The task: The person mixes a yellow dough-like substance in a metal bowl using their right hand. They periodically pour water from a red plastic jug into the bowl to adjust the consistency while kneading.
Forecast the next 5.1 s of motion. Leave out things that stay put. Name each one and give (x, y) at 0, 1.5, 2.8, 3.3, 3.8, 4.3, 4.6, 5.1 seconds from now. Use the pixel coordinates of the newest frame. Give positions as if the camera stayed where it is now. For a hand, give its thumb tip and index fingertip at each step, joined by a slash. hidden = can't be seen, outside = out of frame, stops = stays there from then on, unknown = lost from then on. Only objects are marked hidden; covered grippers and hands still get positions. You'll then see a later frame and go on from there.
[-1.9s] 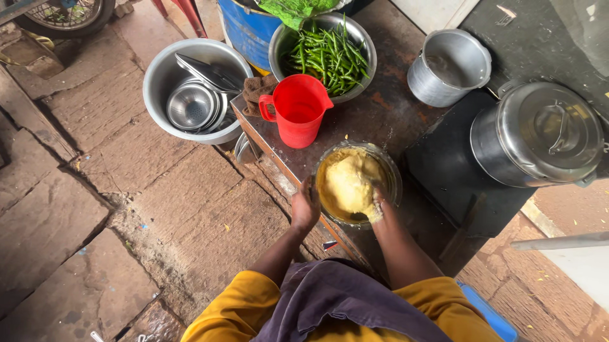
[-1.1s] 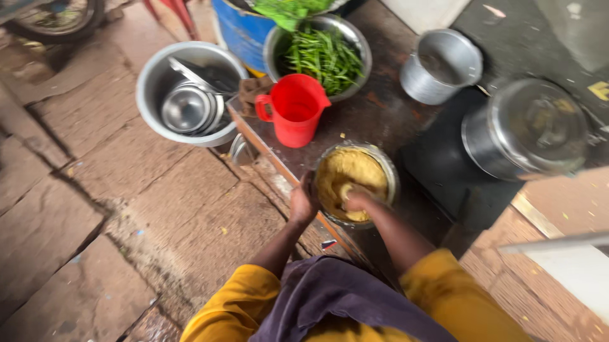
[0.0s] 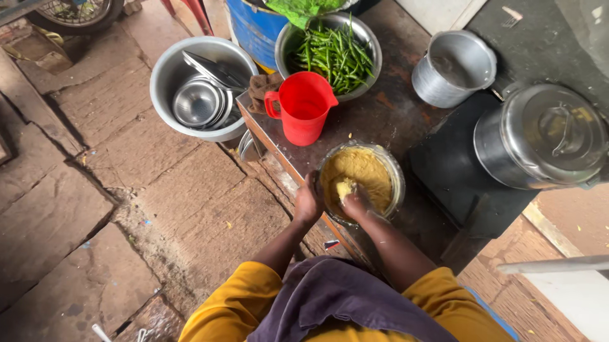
yellow dough: (358, 181) (354, 185) (354, 186) (361, 176) (356, 181) (359, 184) (359, 193) (354, 189)
right hand: (350, 197)/(358, 180) (369, 183)/(370, 178) (347, 176)/(355, 165) (361, 162)/(364, 151) (360, 194)/(362, 189) (342, 204)/(342, 198) (357, 180)/(358, 174) (362, 194)/(365, 192)

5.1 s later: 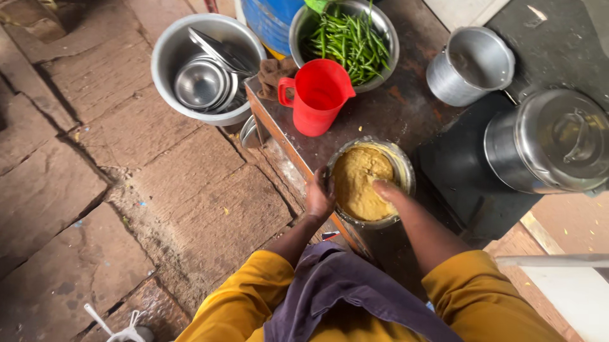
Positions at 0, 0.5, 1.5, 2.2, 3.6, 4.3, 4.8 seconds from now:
right hand: (372, 186)/(374, 185) (352, 194)/(354, 191) (365, 184)/(368, 178) (379, 173)/(381, 173) (380, 174)/(381, 174) (378, 172)/(378, 174) (367, 180)/(367, 184)

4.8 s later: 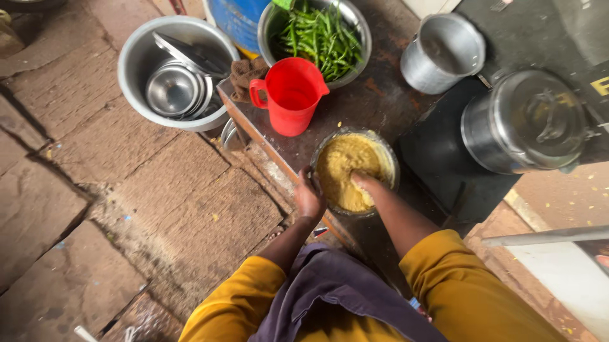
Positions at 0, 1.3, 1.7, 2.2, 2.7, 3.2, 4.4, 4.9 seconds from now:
right hand: (349, 177)/(349, 181) (363, 160)/(364, 160) (345, 171)/(345, 171) (354, 176)/(354, 175) (358, 175)/(358, 173) (354, 177)/(354, 174) (369, 158)/(371, 154) (388, 192)/(380, 186)

